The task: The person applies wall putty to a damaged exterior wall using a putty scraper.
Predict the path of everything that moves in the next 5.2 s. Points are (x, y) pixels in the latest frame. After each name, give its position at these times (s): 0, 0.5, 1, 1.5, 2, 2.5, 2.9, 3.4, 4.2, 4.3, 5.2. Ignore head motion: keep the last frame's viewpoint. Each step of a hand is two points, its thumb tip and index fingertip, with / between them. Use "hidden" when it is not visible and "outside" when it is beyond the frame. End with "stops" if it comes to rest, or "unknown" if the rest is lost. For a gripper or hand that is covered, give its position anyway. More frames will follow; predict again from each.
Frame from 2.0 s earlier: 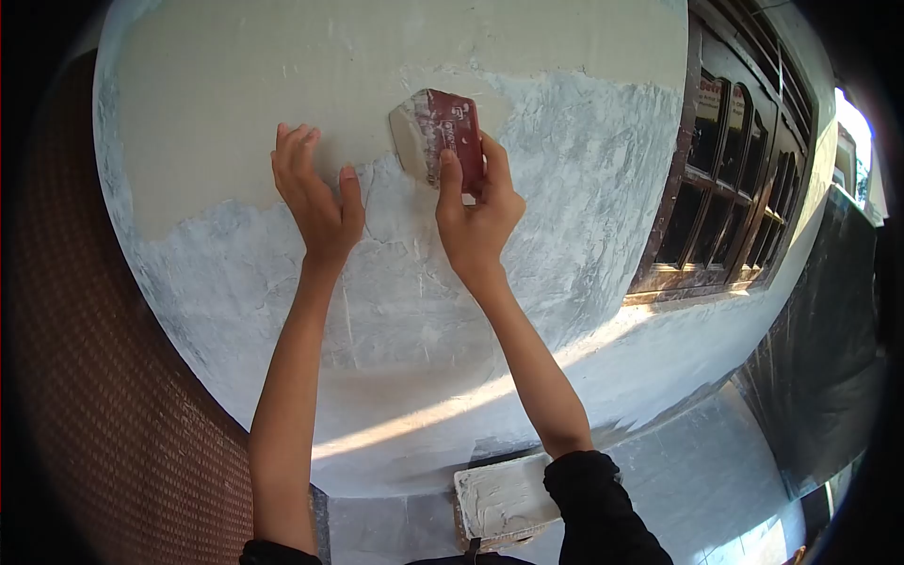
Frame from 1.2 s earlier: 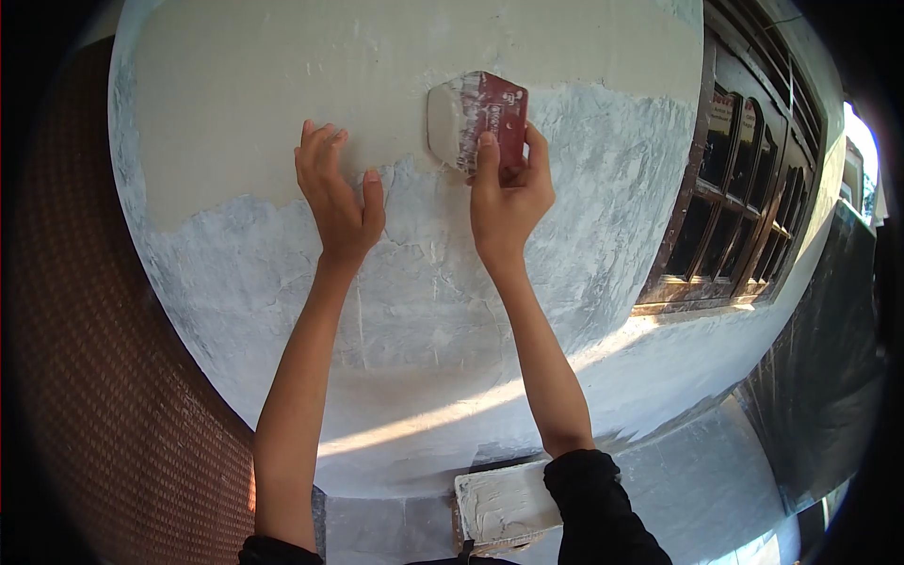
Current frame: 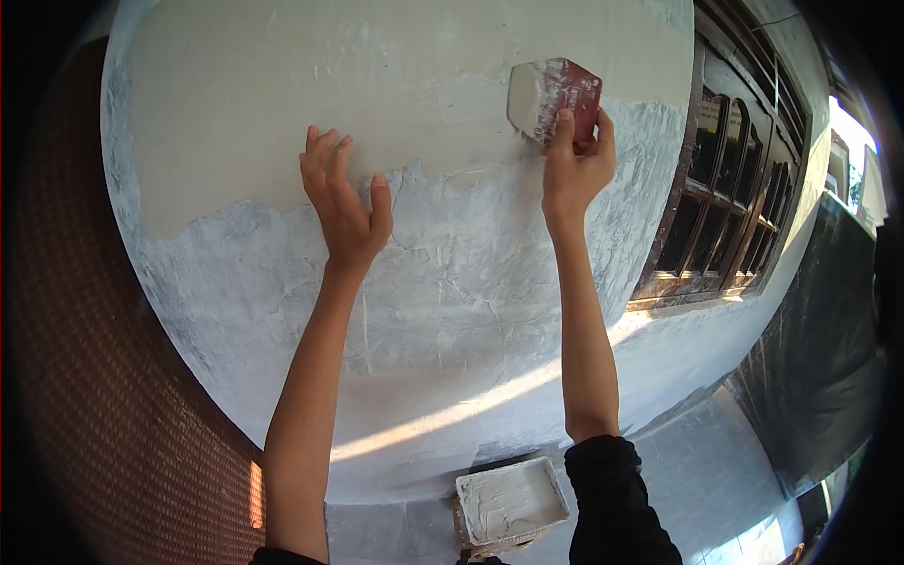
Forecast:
dark red putty scraper: (554, 102) (594, 123) (589, 103) (571, 95) (557, 94) (472, 110) (504, 109) (481, 130) (597, 156) (595, 147) (580, 105)
right hand: (564, 110)/(586, 105) (602, 133)/(616, 129) (596, 109)/(608, 103) (582, 105)/(598, 99) (573, 104)/(582, 95) (488, 123)/(503, 107) (520, 120)/(534, 108) (497, 146)/(512, 131) (605, 163)/(616, 158) (604, 156)/(613, 150) (593, 115)/(600, 107)

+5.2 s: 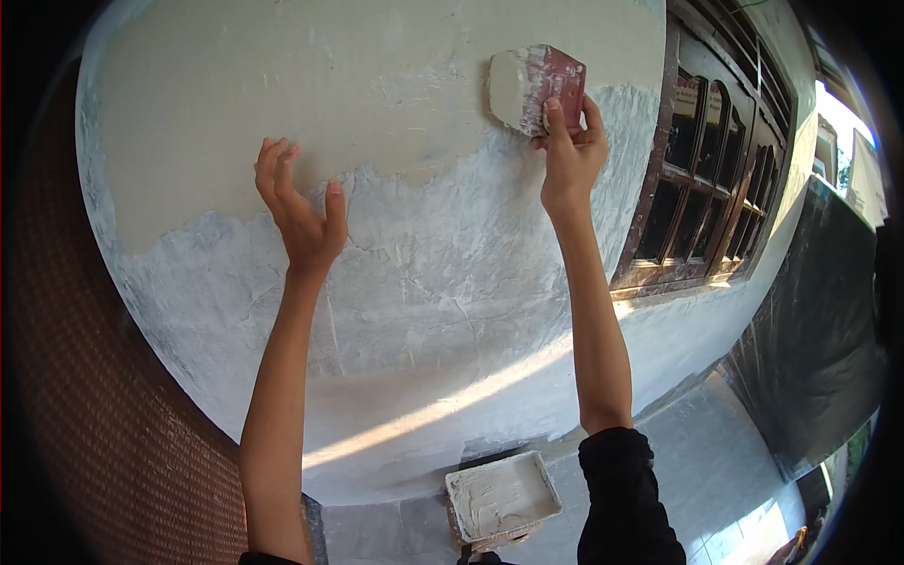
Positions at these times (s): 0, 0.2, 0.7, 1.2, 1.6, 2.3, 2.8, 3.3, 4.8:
dark red putty scraper: (537, 90) (566, 99) (514, 104) (495, 104) (397, 100) (413, 93) (460, 93) (435, 129) (558, 140)
right hand: (550, 99)/(560, 91) (575, 104)/(590, 100) (526, 112)/(538, 106) (507, 112)/(522, 102) (410, 109)/(430, 96) (424, 105)/(441, 93) (469, 106)/(486, 96) (450, 143)/(466, 127) (567, 148)/(580, 142)

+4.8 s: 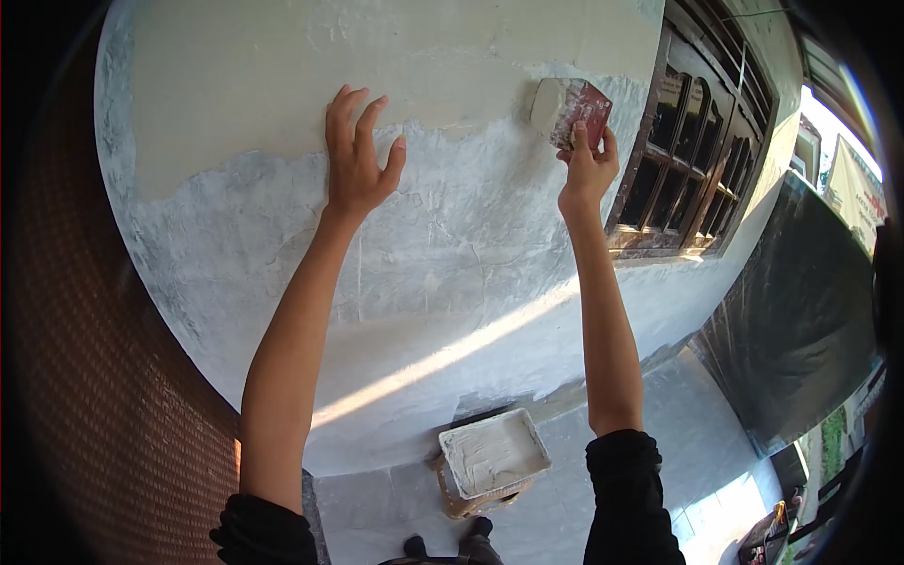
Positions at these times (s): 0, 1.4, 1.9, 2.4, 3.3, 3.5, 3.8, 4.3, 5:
dark red putty scraper: (571, 114) (533, 451) (523, 463) (523, 463) (526, 464) (528, 462) (530, 433) (543, 311) (572, 128)
left hand: (400, 137)/(385, 101) (506, 470)/(490, 461) (503, 483)/(483, 473) (506, 483)/(481, 474) (506, 482)/(477, 473) (505, 480)/(475, 474) (486, 474)/(463, 464) (465, 358)/(448, 345) (497, 181)/(476, 149)
right hand: (578, 121)/(587, 118) (539, 448)/(536, 441) (529, 460)/(524, 456) (529, 459)/(525, 457) (532, 460)/(526, 457) (533, 457)/(527, 454) (535, 433)/(532, 430) (558, 301)/(547, 299) (590, 115)/(574, 110)

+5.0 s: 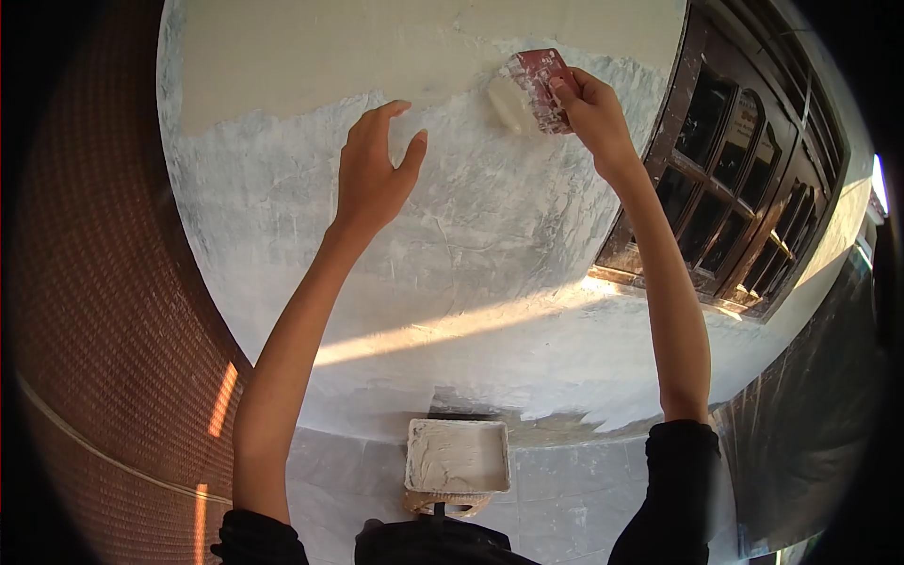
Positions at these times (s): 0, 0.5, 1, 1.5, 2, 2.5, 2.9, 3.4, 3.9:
dark red putty scraper: (533, 93) (488, 38) (482, 61) (483, 74) (482, 86) (475, 122) (518, 90) (555, 69) (516, 38)
left hand: (421, 138)/(406, 107) (408, 97)/(390, 61) (403, 102)/(388, 75) (404, 98)/(383, 71) (393, 102)/(378, 77) (391, 107)/(380, 79) (388, 93)/(378, 65) (400, 96)/(393, 73) (400, 99)/(390, 75)
right hand: (549, 77)/(539, 75) (513, 60)/(496, 33) (501, 87)/(484, 56) (500, 99)/(482, 69) (496, 115)/(479, 82) (485, 158)/(472, 123) (529, 101)/(537, 89) (561, 76)/(582, 69) (524, 44)/(546, 39)

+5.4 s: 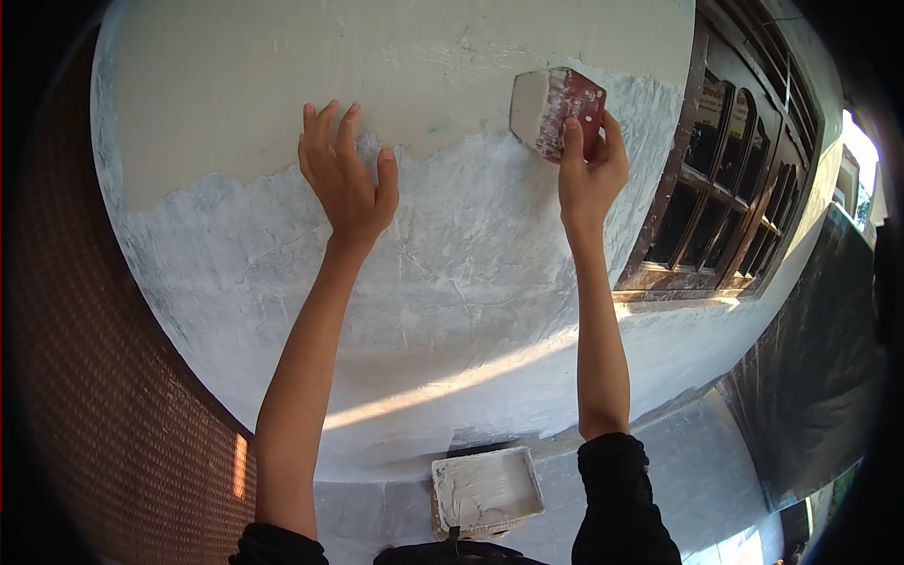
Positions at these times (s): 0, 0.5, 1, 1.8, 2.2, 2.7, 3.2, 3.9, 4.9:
dark red putty scraper: (557, 113) (547, 71) (528, 65) (541, 111) (588, 117) (519, 102) (520, 58) (622, 83) (569, 86)
right hand: (570, 119)/(586, 108) (563, 80)/(577, 68) (547, 73)/(570, 60) (560, 120)/(579, 105) (599, 124)/(611, 111) (537, 113)/(553, 100) (535, 65)/(557, 51) (635, 90)/(641, 79) (586, 95)/(601, 86)

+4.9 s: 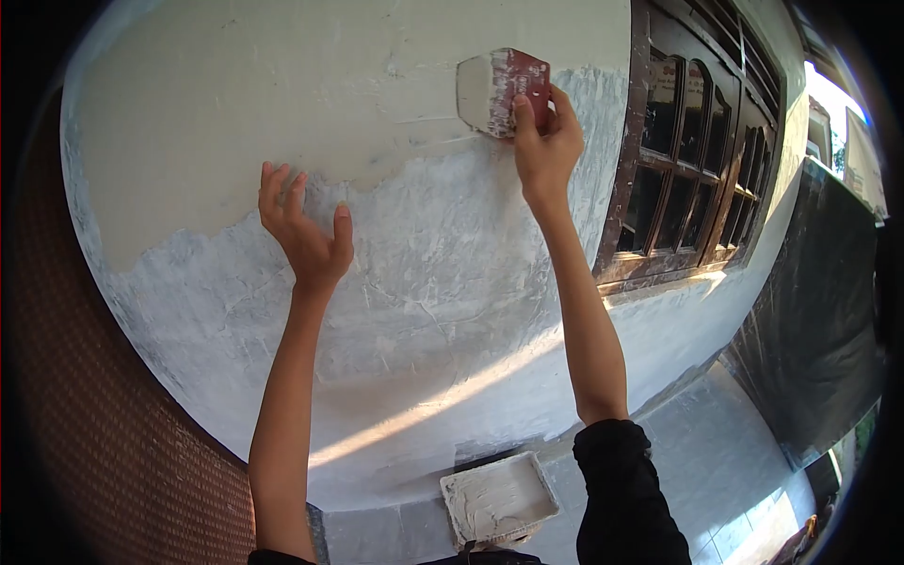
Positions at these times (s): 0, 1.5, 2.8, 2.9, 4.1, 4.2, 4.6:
dark red putty scraper: (503, 93) (494, 60) (527, 80) (471, 79) (500, 56) (463, 65) (523, 72)
right hand: (520, 99)/(536, 87) (512, 68)/(524, 56) (530, 87)/(543, 76) (494, 85)/(507, 70) (518, 67)/(527, 58) (482, 71)/(498, 59) (540, 80)/(554, 74)

